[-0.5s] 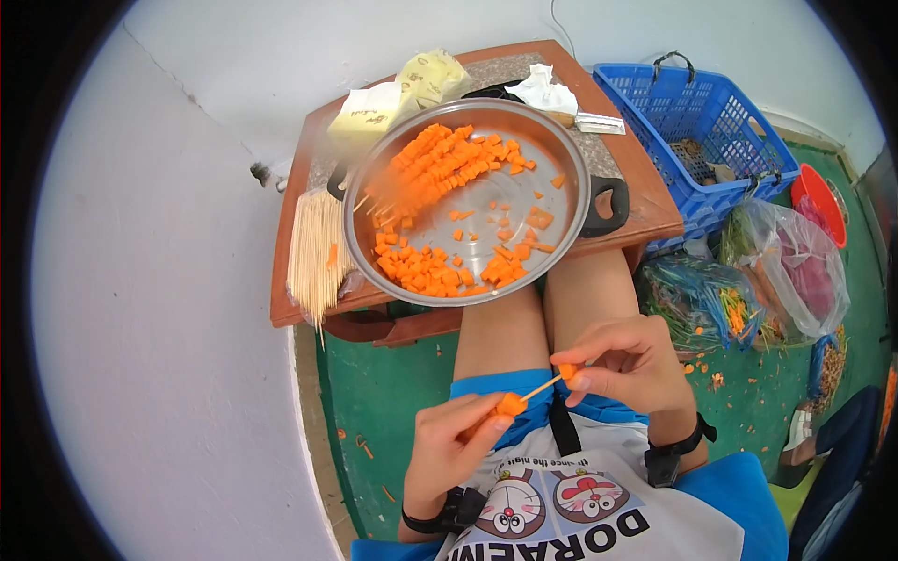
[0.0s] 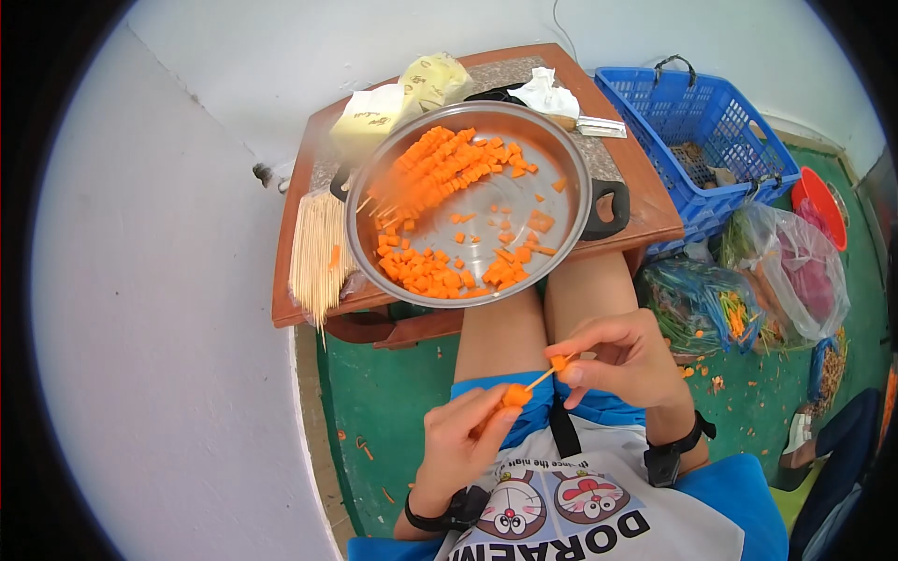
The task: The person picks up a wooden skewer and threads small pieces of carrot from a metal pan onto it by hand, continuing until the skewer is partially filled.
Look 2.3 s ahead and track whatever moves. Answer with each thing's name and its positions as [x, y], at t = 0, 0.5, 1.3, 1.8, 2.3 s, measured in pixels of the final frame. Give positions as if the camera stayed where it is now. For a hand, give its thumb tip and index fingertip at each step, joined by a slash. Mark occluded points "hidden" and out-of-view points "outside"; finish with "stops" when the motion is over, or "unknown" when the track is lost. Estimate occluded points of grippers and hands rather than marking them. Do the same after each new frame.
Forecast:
wooden skewer with carrot pieces: [519, 396] [503, 380] [480, 402] [469, 406] [470, 415]
small carrot cube: [560, 363] [511, 370] [484, 392] [469, 398] [469, 407]
left hand: [516, 409]/[515, 388] [502, 392]/[503, 373] [465, 390]/[502, 417] [452, 398]/[492, 433] [450, 400]/[490, 440]
right hand: [565, 380]/[545, 358] [524, 390]/[502, 357] [499, 394]/[478, 376] [488, 413]/[468, 395] [495, 420]/[470, 410]

